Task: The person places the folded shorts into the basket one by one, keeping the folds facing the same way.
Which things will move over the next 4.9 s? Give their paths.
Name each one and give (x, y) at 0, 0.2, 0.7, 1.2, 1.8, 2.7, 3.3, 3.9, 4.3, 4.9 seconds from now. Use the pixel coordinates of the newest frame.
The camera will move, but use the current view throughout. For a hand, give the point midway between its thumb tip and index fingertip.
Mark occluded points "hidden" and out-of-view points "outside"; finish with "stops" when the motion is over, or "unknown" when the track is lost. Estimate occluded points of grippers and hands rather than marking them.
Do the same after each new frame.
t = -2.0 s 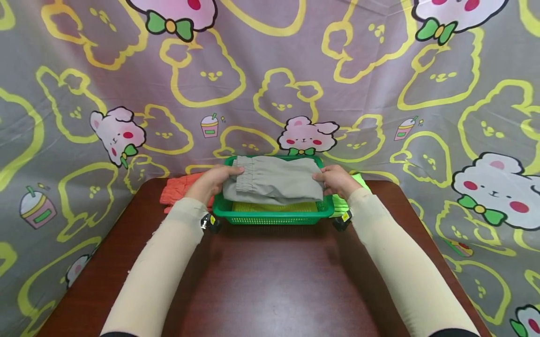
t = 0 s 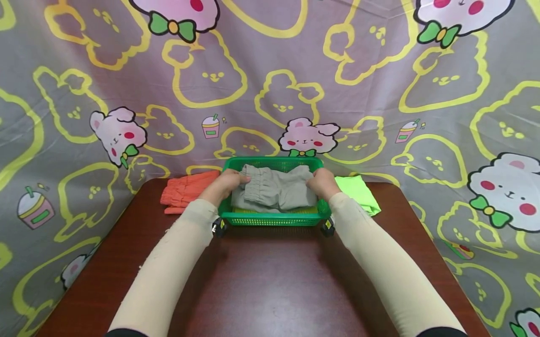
left hand: (245, 176) (245, 176) (245, 176) (245, 177) (242, 184) (242, 185) (242, 186) (240, 182) (237, 182) (234, 182)

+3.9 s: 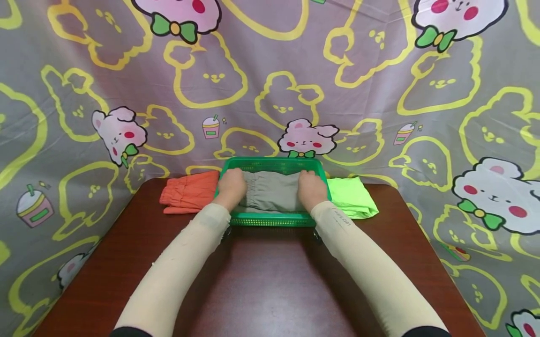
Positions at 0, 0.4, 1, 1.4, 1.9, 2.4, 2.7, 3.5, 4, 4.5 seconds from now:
left hand: (239, 183) (237, 182) (234, 182) (232, 177) (238, 180) (244, 183) (249, 187) (265, 206) (282, 221) (299, 229)
right hand: (304, 180) (303, 180) (302, 183) (302, 186) (304, 189) (304, 192) (308, 192) (317, 196) (327, 198) (338, 200)

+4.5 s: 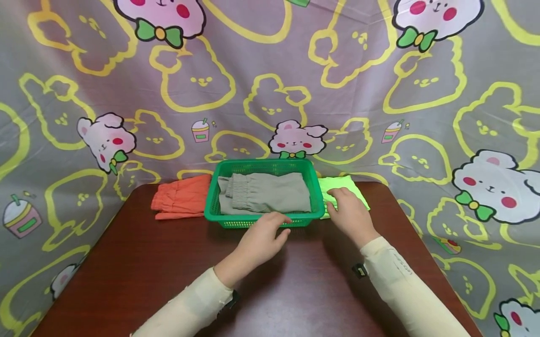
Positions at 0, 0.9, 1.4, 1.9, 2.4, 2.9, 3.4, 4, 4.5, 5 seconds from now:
folded neon green shorts: (340, 196) (340, 196) (340, 196) (340, 196) (339, 196) (339, 195) (340, 195) (341, 197) (342, 202) (345, 208)
left hand: (291, 228) (322, 244) (339, 243) (343, 226) (341, 213) (339, 214) (337, 216) (338, 222) (341, 226) (342, 234)
right hand: (329, 198) (345, 201) (348, 200) (350, 199) (345, 201) (345, 204) (345, 212) (347, 217) (350, 222) (354, 229)

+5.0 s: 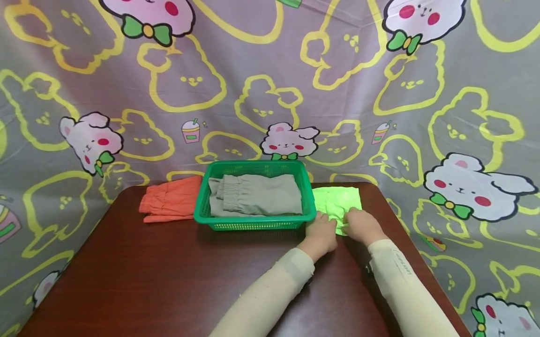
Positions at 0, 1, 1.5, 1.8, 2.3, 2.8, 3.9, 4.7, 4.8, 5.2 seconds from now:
folded neon green shorts: (337, 209) (339, 219) (340, 225) (339, 228) (340, 234) (338, 238) (331, 244) (325, 246) (323, 248) (317, 249)
left hand: (334, 235) (335, 242) (338, 247) (339, 251) (338, 259) (339, 264) (329, 273) (320, 275) (318, 276) (313, 277)
right hand: (346, 230) (352, 242) (355, 249) (357, 252) (358, 259) (359, 264) (353, 270) (346, 274) (344, 275) (340, 275)

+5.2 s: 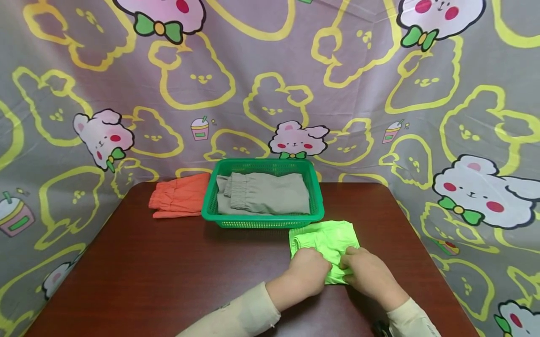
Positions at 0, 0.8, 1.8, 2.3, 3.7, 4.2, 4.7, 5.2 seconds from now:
folded neon green shorts: (325, 250) (313, 253) (300, 255) (295, 256) (277, 258) stops
left hand: (320, 278) (306, 279) (291, 279) (286, 279) (268, 276) (266, 268) (262, 258) (252, 253)
right hand: (348, 277) (336, 279) (322, 281) (315, 283) (293, 284) (294, 289) (293, 288) (292, 268)

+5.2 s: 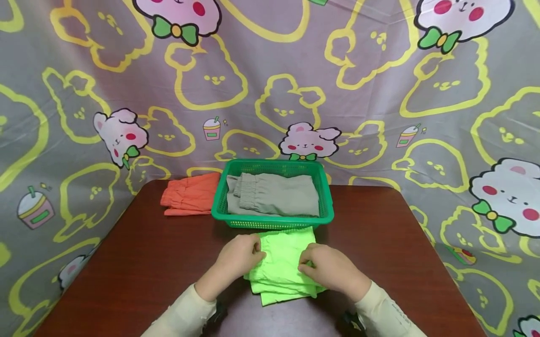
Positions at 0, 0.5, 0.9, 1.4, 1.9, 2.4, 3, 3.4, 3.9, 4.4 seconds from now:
left hand: (260, 255) (259, 245) (259, 245) (262, 253) (262, 252) (267, 252) (262, 245) (266, 251) (258, 246) (254, 240)
right hand: (300, 271) (311, 257) (312, 257) (310, 258) (310, 259) (314, 263) (315, 259) (309, 258) stops

